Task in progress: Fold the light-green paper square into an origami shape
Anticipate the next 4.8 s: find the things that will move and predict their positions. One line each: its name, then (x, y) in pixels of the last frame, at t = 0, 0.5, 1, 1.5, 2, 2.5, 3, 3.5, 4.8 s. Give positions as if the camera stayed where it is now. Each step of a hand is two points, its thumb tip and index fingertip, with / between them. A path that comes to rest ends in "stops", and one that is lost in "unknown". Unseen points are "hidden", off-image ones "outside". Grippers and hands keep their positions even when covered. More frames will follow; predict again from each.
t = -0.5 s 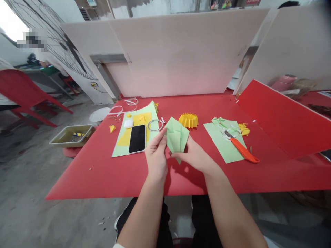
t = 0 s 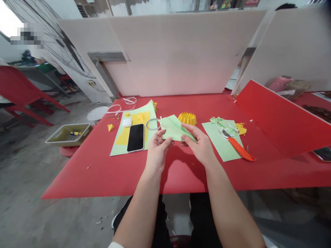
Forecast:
folded light-green origami paper: (175, 130) (175, 130) (172, 131) (172, 133) (171, 134) (171, 135) (173, 141) (174, 141) (176, 144)
left hand: (172, 137)/(166, 131) (172, 138)/(171, 139) (167, 137)/(167, 141) (172, 146)/(167, 130) (169, 145)/(170, 139) (170, 142)/(171, 136) (170, 145)/(167, 134) (174, 148)/(159, 121) (172, 146)/(164, 126)
right hand: (183, 135)/(182, 124) (186, 138)/(184, 135) (183, 144)/(182, 132) (185, 145)/(183, 133) (184, 147)/(183, 132) (185, 144)/(183, 136) (186, 143)/(184, 137) (187, 142)/(186, 127) (203, 131)/(200, 118)

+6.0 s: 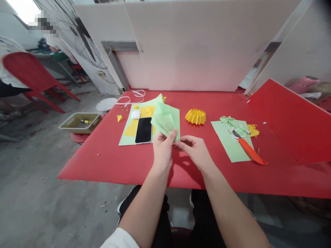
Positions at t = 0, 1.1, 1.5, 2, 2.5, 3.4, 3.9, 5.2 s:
folded light-green origami paper: (166, 121) (174, 125) (176, 124) (172, 124) (168, 123) (164, 122) (166, 122) (188, 134)
left hand: (177, 129)/(174, 129) (181, 132)/(182, 129) (182, 131)/(183, 130) (179, 130)/(179, 127) (172, 128)/(173, 126) (178, 132)/(175, 128) (177, 131)/(174, 127) (186, 134)/(186, 135)
right hand: (177, 142)/(175, 144) (187, 136)/(185, 128) (189, 135)/(187, 130) (185, 134)/(187, 136) (186, 136)/(182, 132) (185, 139)/(177, 133) (183, 138)/(181, 128) (190, 134)/(189, 130)

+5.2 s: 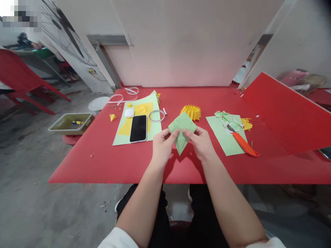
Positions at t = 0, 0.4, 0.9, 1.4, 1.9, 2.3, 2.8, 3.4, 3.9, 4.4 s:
folded light-green origami paper: (182, 130) (180, 134) (185, 132) (184, 135) (180, 139) (185, 135) (202, 126) (201, 125) (196, 125) (198, 127)
left hand: (179, 131)/(180, 131) (176, 128)/(178, 130) (183, 132)/(181, 138) (181, 131)/(180, 133) (176, 129)/(175, 132) (182, 131)/(179, 137) (196, 144)/(193, 148) (191, 137)/(190, 135) (187, 137)/(185, 139) (185, 140)/(188, 137)
right hand: (183, 130)/(183, 126) (181, 131)/(180, 128) (184, 129)/(184, 127) (184, 131)/(182, 129) (179, 135)/(177, 132) (184, 129)/(184, 127) (204, 121)/(205, 119) (204, 120)/(206, 119) (188, 127)/(190, 123) (208, 120)/(208, 119)

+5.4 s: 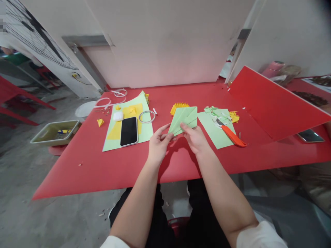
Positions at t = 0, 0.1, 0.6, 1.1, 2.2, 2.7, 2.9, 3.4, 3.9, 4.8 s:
folded light-green origami paper: (184, 120) (184, 120) (176, 116) (174, 116) (162, 127) (170, 131) (174, 138) (175, 142) (179, 138) (180, 128)
left hand: (174, 133)/(170, 124) (174, 133)/(170, 124) (175, 133)/(172, 125) (175, 133)/(174, 126) (171, 134)/(170, 128) (173, 134)/(163, 119) (171, 136)/(168, 127) (171, 136)/(172, 134) (174, 138)/(174, 134) (179, 137)/(178, 138)
right hand: (181, 123)/(180, 120) (184, 121)/(183, 120) (176, 128)/(174, 121) (177, 126)/(175, 122) (174, 133)/(173, 123) (173, 133)/(171, 131) (173, 136)/(171, 132) (175, 138)/(170, 135) (175, 137)/(174, 134) (180, 126)/(180, 124)

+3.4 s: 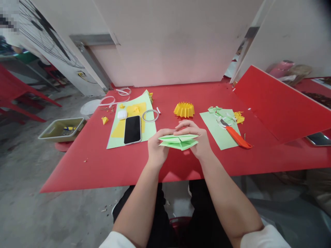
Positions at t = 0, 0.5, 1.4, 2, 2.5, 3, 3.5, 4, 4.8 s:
folded light-green origami paper: (179, 141) (183, 137) (184, 128) (200, 120) (196, 121) (199, 118) (199, 118) (203, 122) (205, 120)
left hand: (175, 135)/(176, 133) (178, 137)/(179, 133) (183, 137)/(182, 138) (185, 138)/(184, 142) (175, 132)/(172, 125) (183, 137)/(177, 127) (177, 134)/(174, 135) (183, 141)/(175, 132) (182, 140)/(180, 138)
right hand: (179, 137)/(175, 134) (179, 137)/(179, 134) (184, 125)/(185, 124) (204, 116)/(206, 115) (200, 118)/(201, 116) (205, 115)/(204, 112) (205, 116)/(205, 111) (212, 119)/(209, 117) (212, 117)/(209, 115)

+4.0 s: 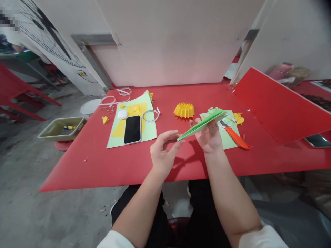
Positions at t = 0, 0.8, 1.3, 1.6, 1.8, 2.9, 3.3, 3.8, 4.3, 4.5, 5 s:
folded light-green origami paper: (203, 123) (205, 120) (179, 121) (181, 126) (182, 136) (184, 152) (184, 154) (186, 155) (185, 155) (184, 154) (183, 157)
left hand: (183, 141)/(176, 132) (182, 140)/(180, 138) (179, 134)/(178, 138) (181, 138)/(179, 140) (182, 144)/(181, 138) (195, 187)/(186, 161) (188, 201)/(182, 176) (181, 166)/(183, 160) (180, 165)/(181, 162) (177, 164)/(179, 164) (176, 167)/(175, 168)
right hand: (212, 119)/(209, 118) (212, 117)/(209, 116) (178, 130)/(178, 127) (188, 126)/(191, 129) (188, 133)/(188, 130) (170, 139)/(168, 129) (171, 138)/(170, 128) (181, 142)/(177, 136) (191, 161)/(188, 161) (190, 158)/(188, 160) (186, 159)/(185, 161)

